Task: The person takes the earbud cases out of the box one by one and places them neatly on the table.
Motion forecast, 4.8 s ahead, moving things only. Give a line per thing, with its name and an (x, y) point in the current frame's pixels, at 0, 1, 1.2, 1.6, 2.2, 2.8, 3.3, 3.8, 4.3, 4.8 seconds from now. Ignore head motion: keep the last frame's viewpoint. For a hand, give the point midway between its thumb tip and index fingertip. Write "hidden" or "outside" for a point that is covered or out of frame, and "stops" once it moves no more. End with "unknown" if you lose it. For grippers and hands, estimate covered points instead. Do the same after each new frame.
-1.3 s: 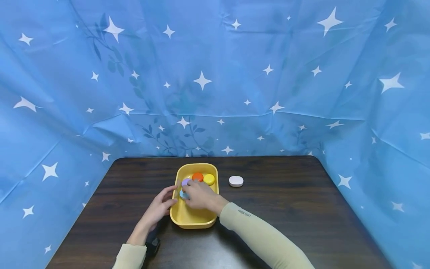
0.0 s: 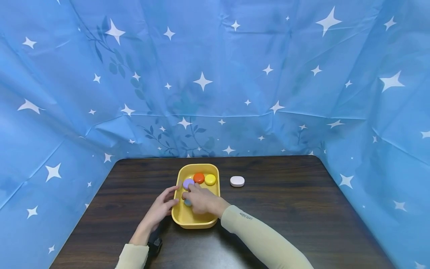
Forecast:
light blue earbud case: (188, 202) (192, 205) (192, 205) (192, 203) (194, 200) (196, 197) (202, 194) (207, 192) (213, 188) (218, 185)
right hand: (191, 206) (193, 208) (193, 208) (192, 206) (193, 202) (196, 199) (201, 196) (207, 194) (212, 190) (218, 186)

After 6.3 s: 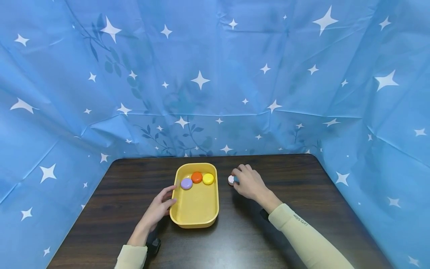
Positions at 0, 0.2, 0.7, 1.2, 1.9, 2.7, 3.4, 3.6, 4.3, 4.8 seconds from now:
light blue earbud case: (236, 179) (239, 178) (244, 176) (247, 175) (246, 178) (247, 178) hidden hidden hidden hidden
right hand: (237, 180) (240, 178) (245, 176) (247, 176) (247, 179) (248, 180) (245, 174) (242, 173) (233, 170) (226, 169)

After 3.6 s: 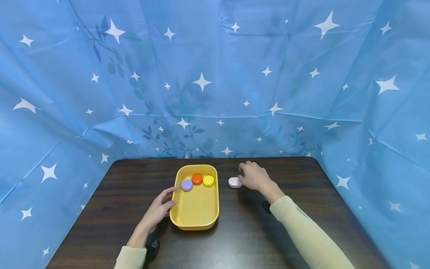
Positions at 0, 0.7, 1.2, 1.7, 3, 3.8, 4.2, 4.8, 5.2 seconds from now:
right hand: (243, 175) (234, 172) (227, 171) (221, 169) (206, 171) (204, 179) (202, 181) stops

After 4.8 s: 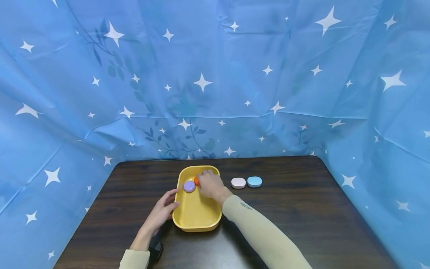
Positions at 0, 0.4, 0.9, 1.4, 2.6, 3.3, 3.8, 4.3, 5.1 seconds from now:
round yellow earbud case: hidden hidden hidden hidden (198, 195) (199, 195) (202, 194) (205, 192) (212, 191)
right hand: (203, 184) (203, 184) (203, 187) (203, 190) (200, 199) (199, 196) (201, 195) (205, 194) (212, 194)

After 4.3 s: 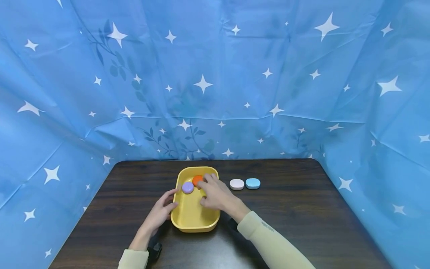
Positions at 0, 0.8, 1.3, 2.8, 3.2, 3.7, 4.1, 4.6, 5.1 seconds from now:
round yellow earbud case: (204, 193) (211, 192) (220, 190) (244, 187) (248, 186) (254, 184) (259, 182) (263, 181) (264, 181)
right hand: (204, 195) (211, 195) (221, 192) (245, 189) (249, 188) (256, 185) (260, 183) (264, 182) (266, 182)

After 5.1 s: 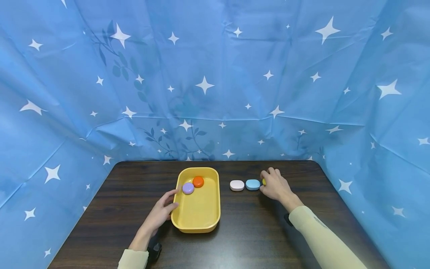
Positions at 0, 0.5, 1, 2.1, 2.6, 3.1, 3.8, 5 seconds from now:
right hand: (266, 183) (267, 186) (268, 187) (268, 179) (264, 177) (261, 179) (249, 186) (235, 186)

